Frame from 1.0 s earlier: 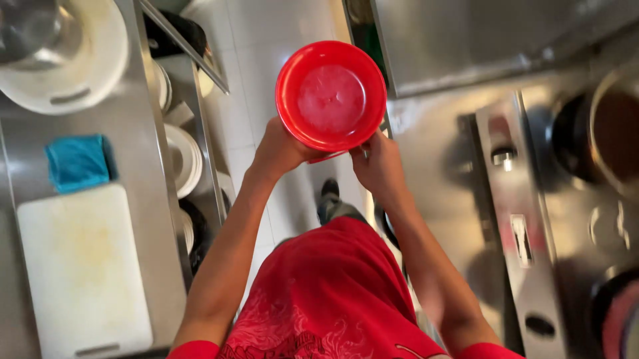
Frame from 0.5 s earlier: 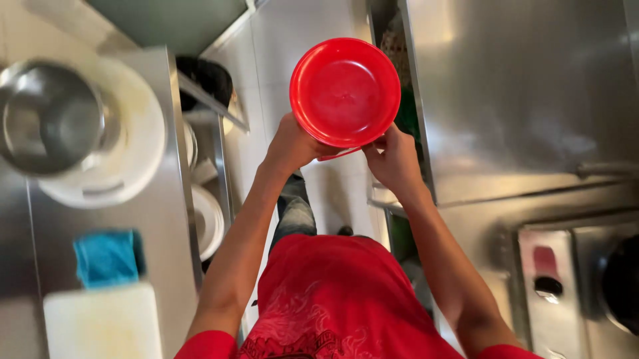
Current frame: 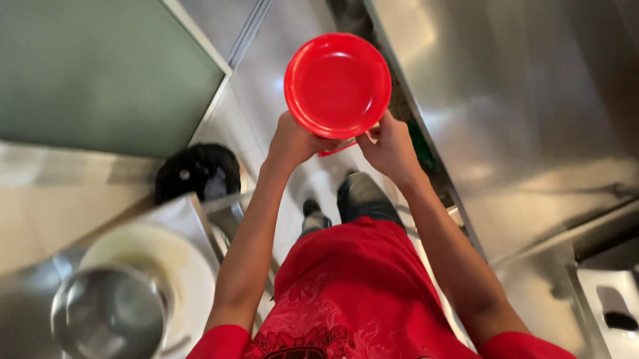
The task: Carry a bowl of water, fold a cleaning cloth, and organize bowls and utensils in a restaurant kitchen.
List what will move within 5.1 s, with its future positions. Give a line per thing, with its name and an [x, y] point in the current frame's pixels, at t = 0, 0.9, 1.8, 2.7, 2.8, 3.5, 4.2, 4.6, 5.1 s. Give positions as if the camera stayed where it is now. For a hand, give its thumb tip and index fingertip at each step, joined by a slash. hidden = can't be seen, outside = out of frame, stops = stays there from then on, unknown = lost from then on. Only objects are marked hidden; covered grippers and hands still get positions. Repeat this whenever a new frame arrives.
red kitchen scale with bowl top: [337, 89] [384, 82] outside outside outside outside outside outside hidden
left hand: [340, 138]/[333, 113] [387, 120]/[378, 100] [372, 34]/[365, 6] [370, 63]/[353, 41] [376, 67]/[366, 56] [399, 40]/[405, 49] [436, 111]/[434, 104] [466, 248]/[480, 242] [437, 343]/[456, 349]
right hand: [354, 130]/[363, 109] [387, 119]/[396, 101] [373, 47]/[384, 27] [396, 67]/[400, 46] [398, 66]/[401, 50] [419, 41]/[430, 26] [462, 109]/[479, 99] [479, 265]/[495, 259] [435, 358]/outside

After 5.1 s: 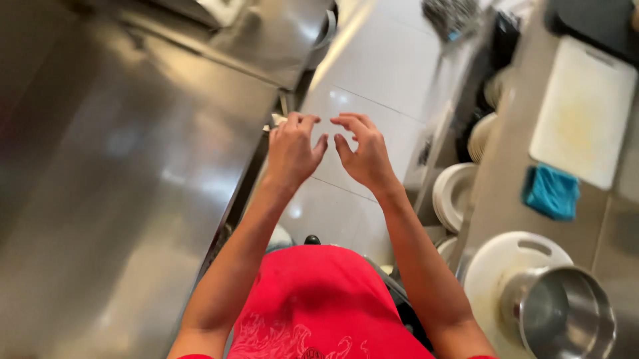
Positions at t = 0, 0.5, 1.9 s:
left hand: [322, 138]/[314, 121] [311, 17]/[308, 3] outside
right hand: [334, 138]/[330, 120] [356, 15]/outside outside

